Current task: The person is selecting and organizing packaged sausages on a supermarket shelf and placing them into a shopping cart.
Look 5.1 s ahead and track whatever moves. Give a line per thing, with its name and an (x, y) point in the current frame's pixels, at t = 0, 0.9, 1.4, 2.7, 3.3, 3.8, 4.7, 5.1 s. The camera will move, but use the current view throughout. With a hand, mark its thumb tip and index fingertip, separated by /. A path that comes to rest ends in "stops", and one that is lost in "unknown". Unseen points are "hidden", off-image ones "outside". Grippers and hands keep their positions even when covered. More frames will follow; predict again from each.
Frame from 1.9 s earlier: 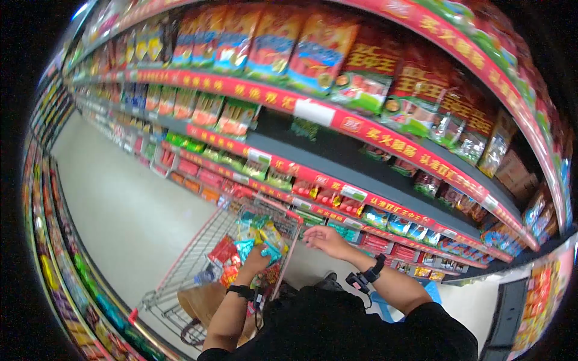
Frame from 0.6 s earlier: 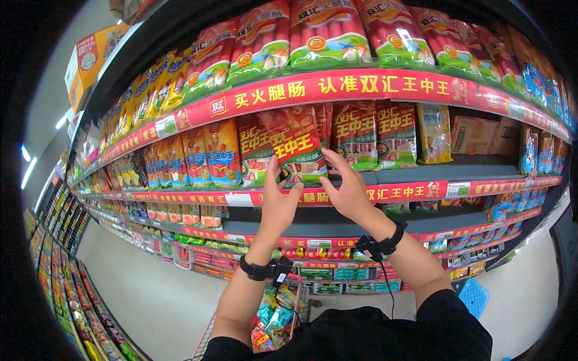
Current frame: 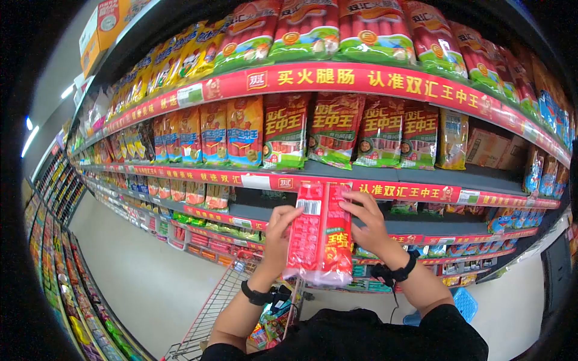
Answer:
red and green sausage pack: (322, 233) (351, 296) (427, 298) (400, 296) (327, 291) (284, 289) hidden hidden
left hand: (310, 234)/(301, 207) (345, 296)/(348, 294) (429, 293)/(428, 294) (411, 288)/(408, 296) (318, 284)/(323, 284) (278, 297)/(281, 295) (257, 295)/(255, 288) (317, 205)/(317, 177)
right hand: (348, 218)/(342, 203) (359, 283)/(348, 283) (429, 284)/(414, 293) (411, 285)/(391, 288) (340, 284)/(334, 289) (288, 302)/(287, 299) (291, 270)/(290, 267) (353, 170)/(356, 144)

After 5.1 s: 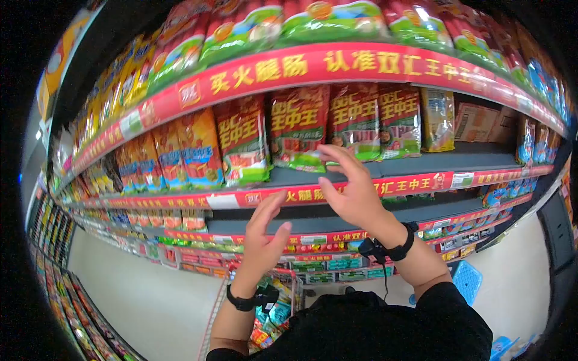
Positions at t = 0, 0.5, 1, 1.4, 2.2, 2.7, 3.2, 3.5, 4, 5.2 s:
red and green sausage pack: (299, 126) (296, 130) (296, 205) (311, 230) (323, 293) (398, 294) (416, 301) (410, 305) (345, 310) hidden
left hand: (288, 226)/(283, 194) (313, 154)/(283, 124) (309, 190)/(294, 166) (310, 245)/(300, 232) (319, 312)/(312, 296) (408, 295)/(397, 285) (410, 291)/(415, 303) (397, 295)/(407, 308) (345, 311)/(341, 306) (236, 262)/(227, 245)
right hand: (323, 181)/(322, 149) (327, 166)/(331, 129) (330, 193)/(325, 165) (325, 222)/(313, 203) (336, 302)/(331, 277) (407, 293)/(396, 288) (417, 285)/(405, 300) (410, 288)/(399, 304) (355, 311)/(349, 305) (270, 222)/(263, 195)

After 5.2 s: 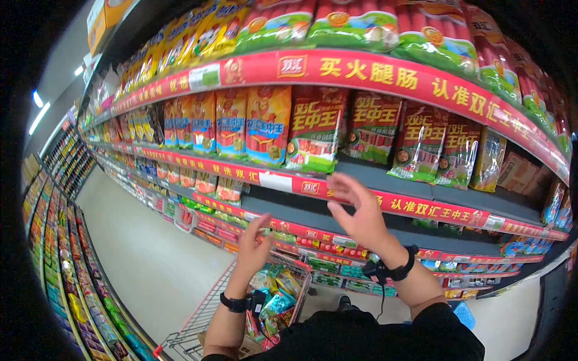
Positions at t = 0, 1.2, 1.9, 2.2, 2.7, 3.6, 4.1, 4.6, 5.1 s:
red and green sausage pack: (315, 129) (321, 125) (305, 281) (348, 298) (426, 328) (418, 328) (336, 318) (270, 302) hidden
left hand: (271, 242)/(267, 223) (332, 192)/(321, 149) (297, 295)/(291, 270) (349, 325)/(346, 302) (430, 309)/(428, 322) (420, 314)/(419, 325) (334, 322)/(333, 319) (266, 313)/(260, 302) (288, 232)/(288, 213)
right hand: (332, 212)/(332, 184) (328, 146)/(341, 126) (332, 285)/(326, 268) (362, 309)/(359, 294) (444, 314)/(428, 317) (429, 312)/(415, 319) (352, 328)/(346, 319) (323, 302)/(317, 295) (339, 153)/(350, 135)

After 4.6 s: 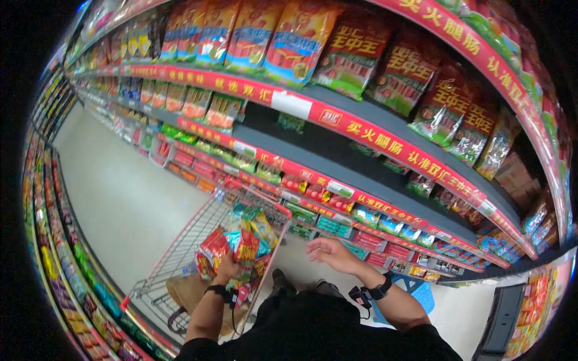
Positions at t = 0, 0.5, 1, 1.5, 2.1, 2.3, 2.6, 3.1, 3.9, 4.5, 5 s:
red and green sausage pack: (352, 56) (352, 56) (349, 61) (322, 100) (352, 239) (360, 259) (381, 270) (357, 269) (264, 259) (255, 259) (255, 259)
left hand: (241, 262)/(236, 250) (296, 166)/(300, 145) (363, 118)/(359, 79) (333, 140)/(333, 103) (366, 249)/(369, 228) (382, 252)/(378, 254) (415, 250)/(406, 269) (376, 268)/(371, 264) (245, 268)/(248, 263) (217, 274)/(219, 274) (224, 240)/(222, 234)
right hand: (316, 253)/(309, 245) (379, 88)/(389, 76) (360, 80)/(373, 66) (379, 101)/(398, 85) (379, 234)/(357, 227) (386, 241)/(360, 243) (407, 253)/(383, 258) (382, 268)/(372, 270) (257, 271)/(256, 268) (265, 278)/(267, 276) (307, 290)/(307, 288)

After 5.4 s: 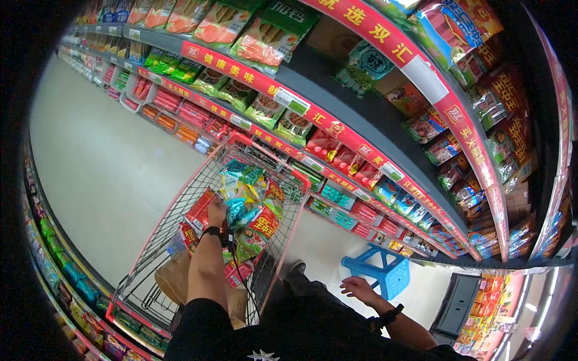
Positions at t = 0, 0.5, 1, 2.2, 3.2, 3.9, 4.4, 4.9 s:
teal sausage pack: (238, 211) (238, 211) (271, 237) (405, 283) (377, 200) (325, 58) (332, 52) (335, 47)
left hand: (225, 203)/(222, 201) (224, 219)/(226, 220) (287, 268)/(282, 267) (462, 270)/(460, 266) (415, 200)/(402, 177) (327, 48)/(324, 28) (332, 49)/(326, 27) (334, 65)/(325, 37)
right hand: (345, 285)/(343, 283) (338, 279)/(335, 276) (335, 276)/(332, 259) (442, 271)/(428, 272) (426, 219)/(419, 199) (365, 81)/(375, 70) (368, 82)/(385, 68) (370, 87)/(378, 80)

